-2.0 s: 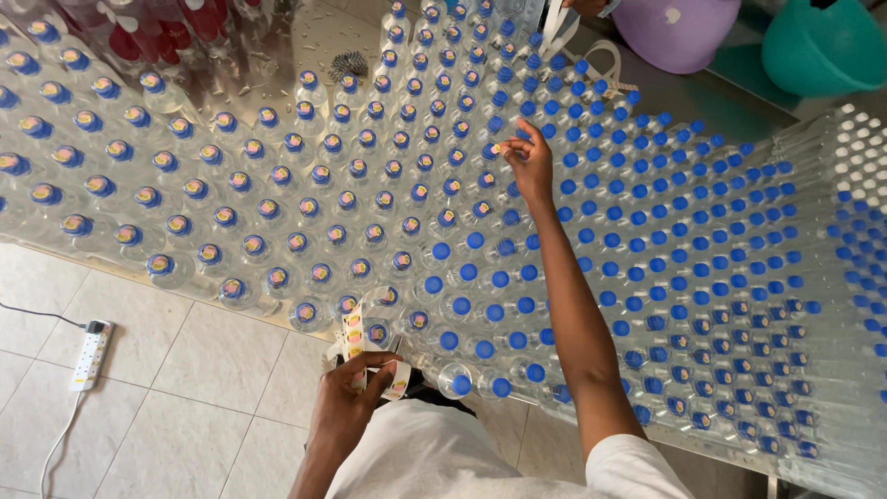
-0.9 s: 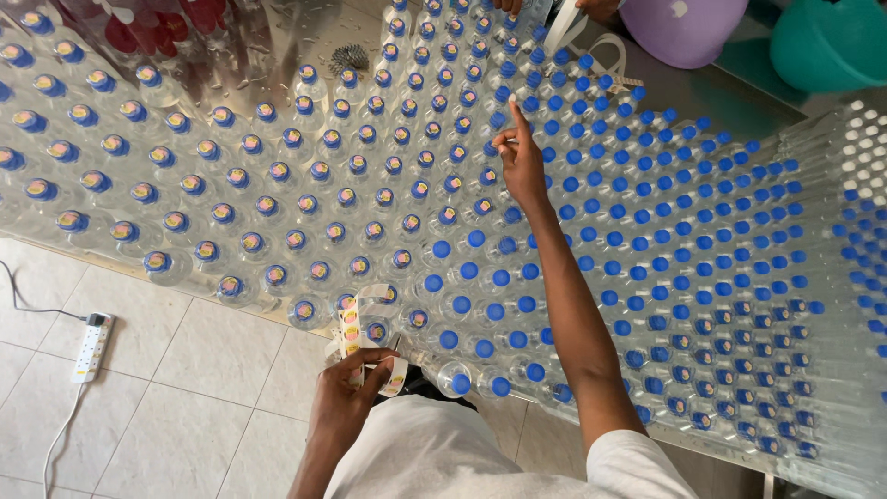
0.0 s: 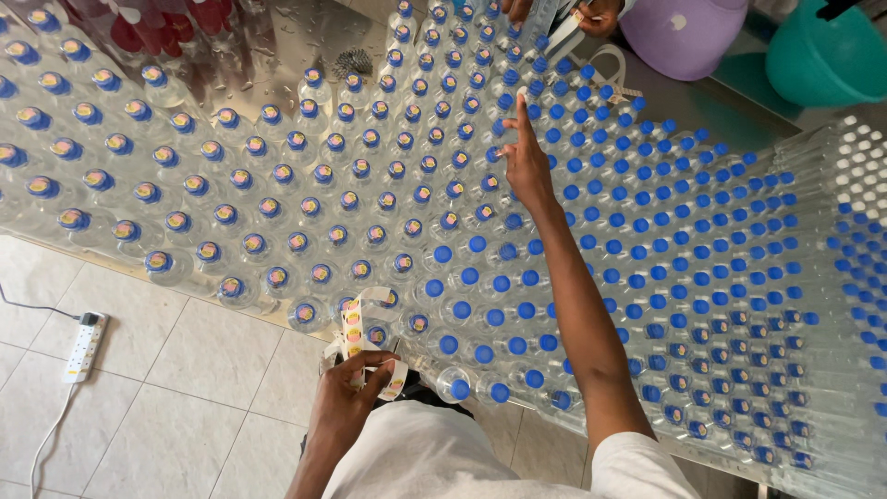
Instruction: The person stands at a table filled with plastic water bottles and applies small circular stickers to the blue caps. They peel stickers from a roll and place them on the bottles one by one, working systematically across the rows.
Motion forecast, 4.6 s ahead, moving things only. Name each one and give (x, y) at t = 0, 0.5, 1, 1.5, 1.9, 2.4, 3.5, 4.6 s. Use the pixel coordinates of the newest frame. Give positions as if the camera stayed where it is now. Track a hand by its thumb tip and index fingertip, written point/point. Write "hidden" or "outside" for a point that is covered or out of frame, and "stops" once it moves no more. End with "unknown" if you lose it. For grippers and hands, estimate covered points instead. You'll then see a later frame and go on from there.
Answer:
small round yellow-pink sticker: (499, 151) (488, 155) (491, 158) (507, 129) (502, 148) (496, 148) (492, 151) (514, 121)
right hand: (508, 145)/(522, 98) (500, 143)/(519, 99) (490, 157)/(516, 106) (509, 142)/(546, 104) (506, 145)/(530, 112) (503, 146)/(525, 111) (499, 154)/(501, 117) (515, 119)/(510, 120)

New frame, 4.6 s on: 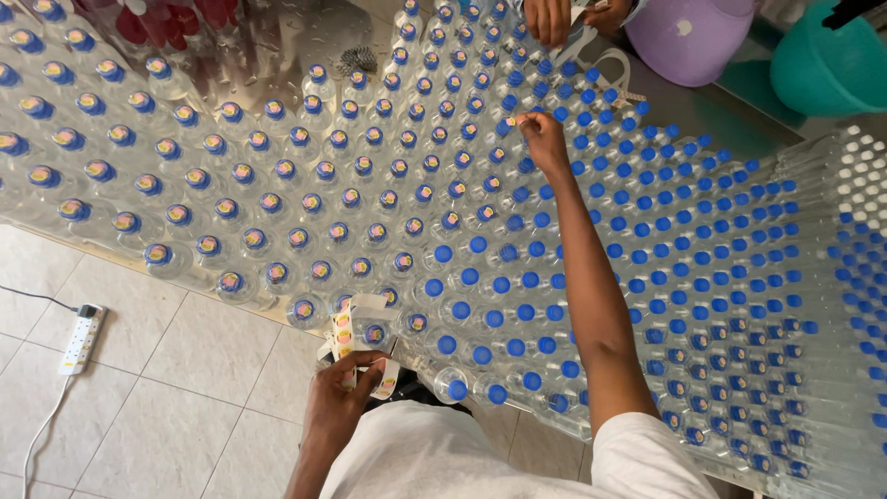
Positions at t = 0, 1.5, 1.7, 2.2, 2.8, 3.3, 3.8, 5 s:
white strip of round stickers: (345, 340) (344, 337) (343, 336) (343, 338) (339, 336) (320, 336) (287, 345) (236, 373)
small round yellow-pink sticker: (520, 119) (506, 123) (505, 122) (506, 124) (497, 145) (497, 145) hidden hidden
left hand: (382, 363)/(387, 362) (380, 362)/(386, 359) (381, 363)/(386, 359) (381, 362)/(386, 359) (376, 363)/(381, 360) (357, 356)/(363, 353) (323, 352)/(327, 328) (291, 396)/(294, 387)
right hand: (520, 119)/(514, 120) (509, 132)/(506, 124) (506, 134)/(508, 119) (517, 137)/(502, 124) (520, 172)/(495, 151) (493, 174)/(507, 175) (345, 376)/(343, 336) (299, 423)/(296, 395)

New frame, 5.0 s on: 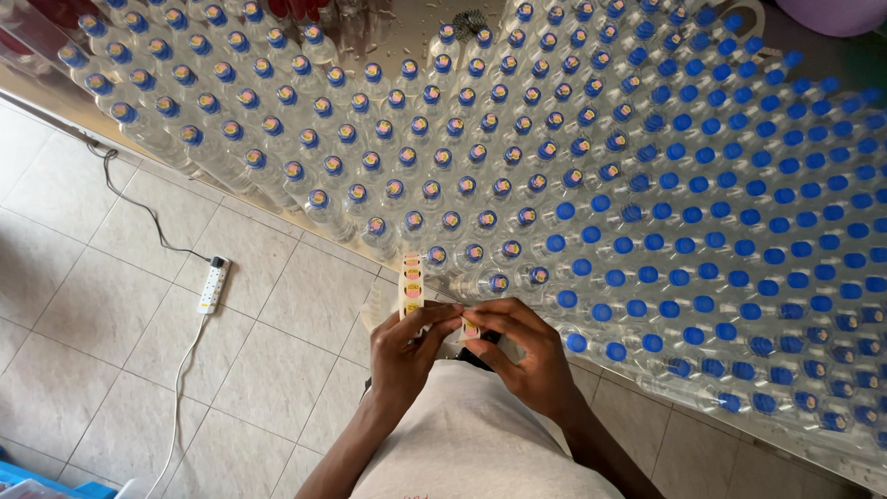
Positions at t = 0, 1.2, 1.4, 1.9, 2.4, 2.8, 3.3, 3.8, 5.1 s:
white strip of round stickers: (413, 295) (426, 283) (428, 286) (445, 286) (443, 291) (444, 291) (445, 286) stops
left hand: (456, 320)/(458, 313) (464, 309)/(470, 298) (471, 313)/(477, 308) (476, 317)/(481, 311) (473, 321)/(483, 315) (477, 321)/(485, 314) (473, 316)/(485, 303) (478, 314)/(489, 306) (482, 318)/(484, 314)
right hand: (470, 342)/(465, 318) (488, 325)/(480, 315) (482, 323)/(483, 307) (489, 321)/(494, 288) (493, 313)/(495, 307) (495, 326)/(494, 331) (505, 328)/(532, 290) (494, 342)/(534, 295) (500, 328)/(519, 292)

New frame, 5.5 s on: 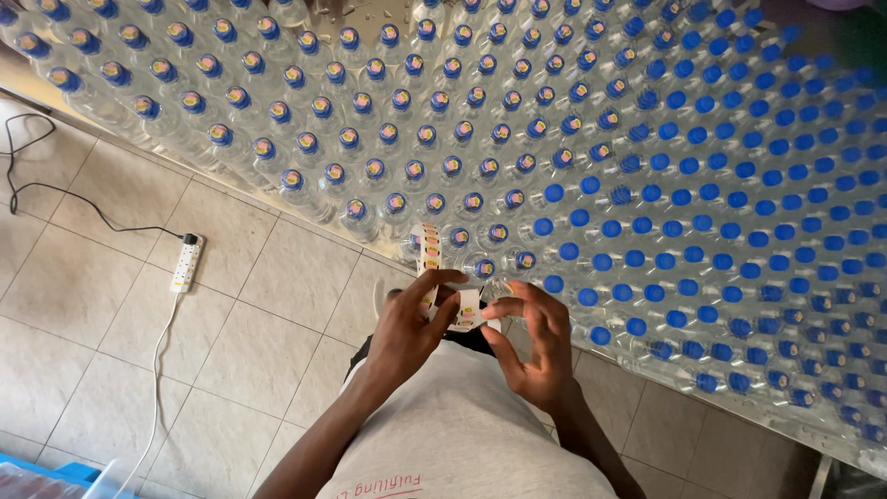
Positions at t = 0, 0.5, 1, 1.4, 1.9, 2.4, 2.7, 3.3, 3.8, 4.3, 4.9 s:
white strip of round stickers: (431, 266) (437, 270) (442, 277) (439, 280) (434, 280) (459, 295) (483, 324) (470, 318) (437, 310) (436, 305) (446, 308)
small round yellow-pink sticker: hidden (477, 294) (544, 259) (594, 233) (650, 204) (612, 165) (600, 167) hidden hidden (572, 158) (571, 155)
small round yellow-pink sticker: hidden hidden hidden hidden (633, 225) (608, 182) (601, 182) (606, 181) (582, 187) (559, 192) (559, 192)
left hand: (456, 299)/(467, 283) (473, 308)/(481, 300) (476, 309)/(481, 303) (469, 315)/(472, 312) (461, 320)/(464, 318) (496, 328)/(499, 330) (518, 341)/(520, 343) (507, 337)/(508, 346) (474, 332)/(478, 337) (471, 331)/(476, 328) (481, 330)/(486, 323)
right hand: (486, 330)/(529, 305) (477, 322)/(514, 309) (478, 318)/(510, 296) (480, 321)/(509, 286) (646, 226)/(709, 178) (615, 179)/(649, 131) (607, 177)/(633, 130) (606, 179)/(617, 141) (607, 172)/(632, 133) (569, 189)/(598, 139) (569, 190)/(583, 149)

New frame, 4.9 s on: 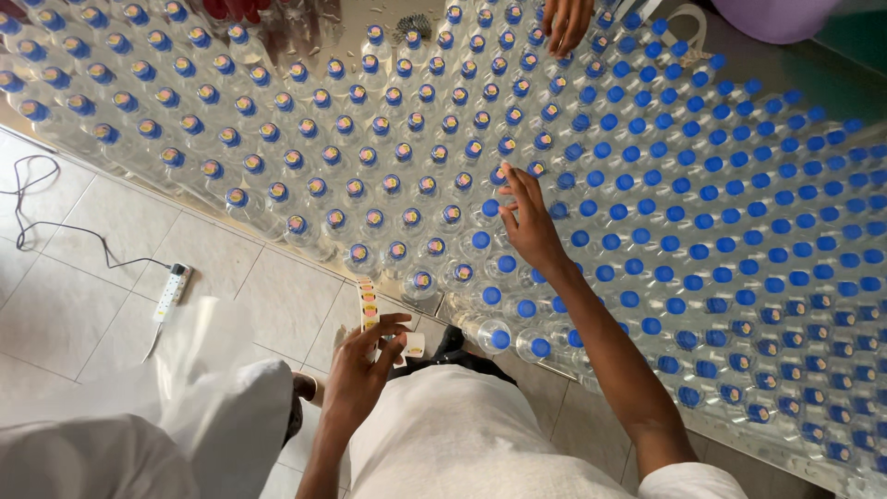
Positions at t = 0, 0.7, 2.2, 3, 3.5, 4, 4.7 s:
left hand: (403, 335)/(412, 329) (404, 331)/(413, 332) (399, 328)/(410, 324) (398, 331)/(410, 326) (389, 335)/(401, 323) (387, 336)/(399, 324) (386, 343)/(396, 341)
right hand: (502, 205)/(508, 165) (498, 203)/(515, 160) (492, 236)/(503, 204) (487, 245)/(494, 211) (485, 236)/(493, 204) (521, 261)/(517, 260) (516, 264)/(511, 261)

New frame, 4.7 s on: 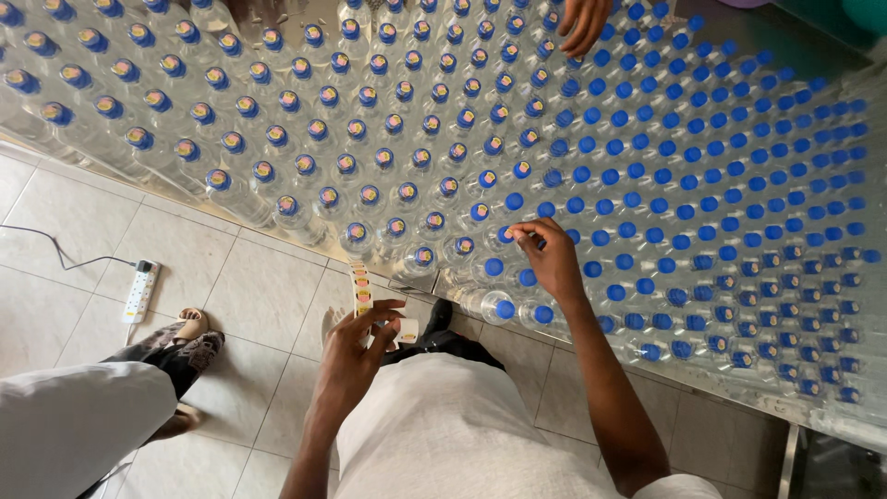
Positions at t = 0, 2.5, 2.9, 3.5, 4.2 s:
white strip of round stickers: (363, 297) (504, 389) (457, 387) (473, 386) (551, 413)
left hand: (396, 321)/(406, 318) (542, 402)/(538, 395) (492, 412)/(496, 393) (502, 422)/(513, 407) (550, 409)/(568, 414)

